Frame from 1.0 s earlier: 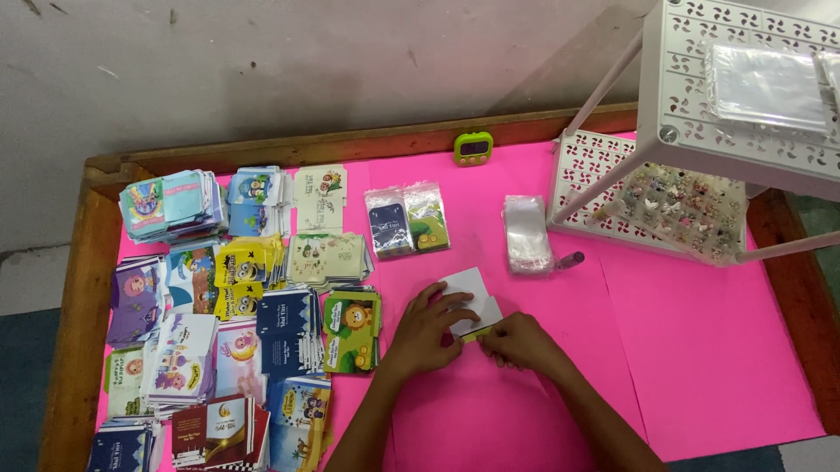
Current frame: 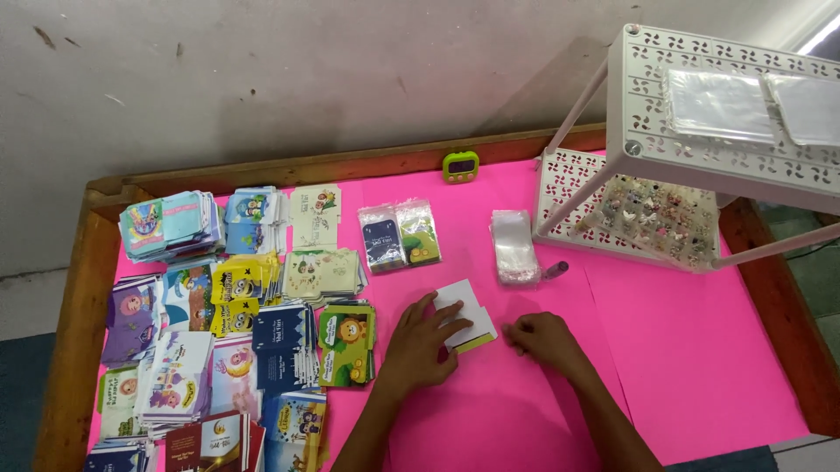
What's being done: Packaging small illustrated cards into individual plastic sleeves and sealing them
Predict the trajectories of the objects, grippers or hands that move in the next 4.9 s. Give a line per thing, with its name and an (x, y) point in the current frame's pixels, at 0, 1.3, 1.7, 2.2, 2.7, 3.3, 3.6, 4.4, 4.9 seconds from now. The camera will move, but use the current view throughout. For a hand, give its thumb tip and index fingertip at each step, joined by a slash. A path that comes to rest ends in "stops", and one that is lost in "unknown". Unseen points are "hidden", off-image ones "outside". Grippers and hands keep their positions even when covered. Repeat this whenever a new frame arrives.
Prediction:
white paper card with green flap: (463, 316) (460, 337) stops
left hand: (453, 352)/(469, 324) (460, 335)/(471, 317) (460, 343)/(467, 318) (462, 344)/(469, 316) (462, 346)/(469, 317) stops
right hand: (504, 326)/(512, 346) (498, 337)/(488, 314) (505, 339)/(488, 314) (507, 342)/(483, 314) (505, 338)/(485, 313) (500, 336)/(490, 316) (495, 322)/(491, 314) (467, 311)/(480, 327) (477, 312)/(490, 328)

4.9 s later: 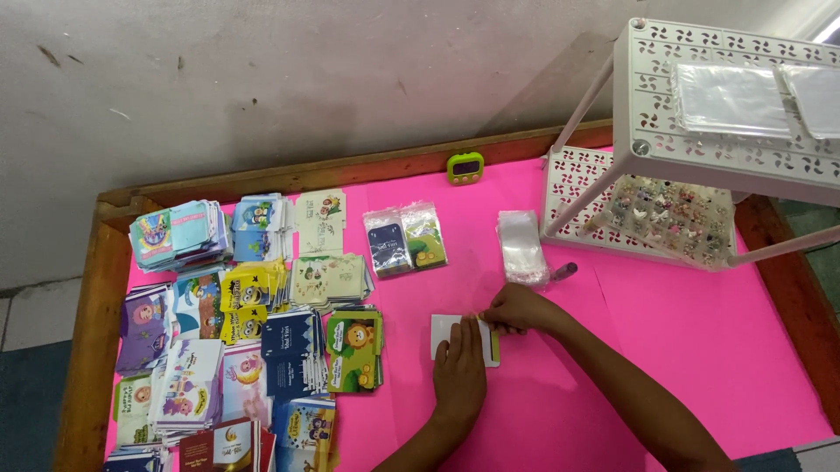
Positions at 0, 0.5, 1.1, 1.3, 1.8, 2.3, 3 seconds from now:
white paper card with green flap: (465, 340) (465, 340) (465, 340) (464, 340) (465, 342) (460, 299) (494, 288)
left hand: (471, 355)/(472, 321) (469, 356)/(471, 321) (471, 356)/(472, 320) (472, 356)/(472, 321) (469, 351)/(473, 323) (517, 366)/(506, 367) (479, 324)/(477, 316)
right hand: (484, 317)/(497, 333) (499, 317)/(513, 333) (498, 316)/(514, 332) (506, 317)/(520, 334) (489, 327)/(496, 323) (490, 311)/(484, 303) (490, 317)/(491, 327)

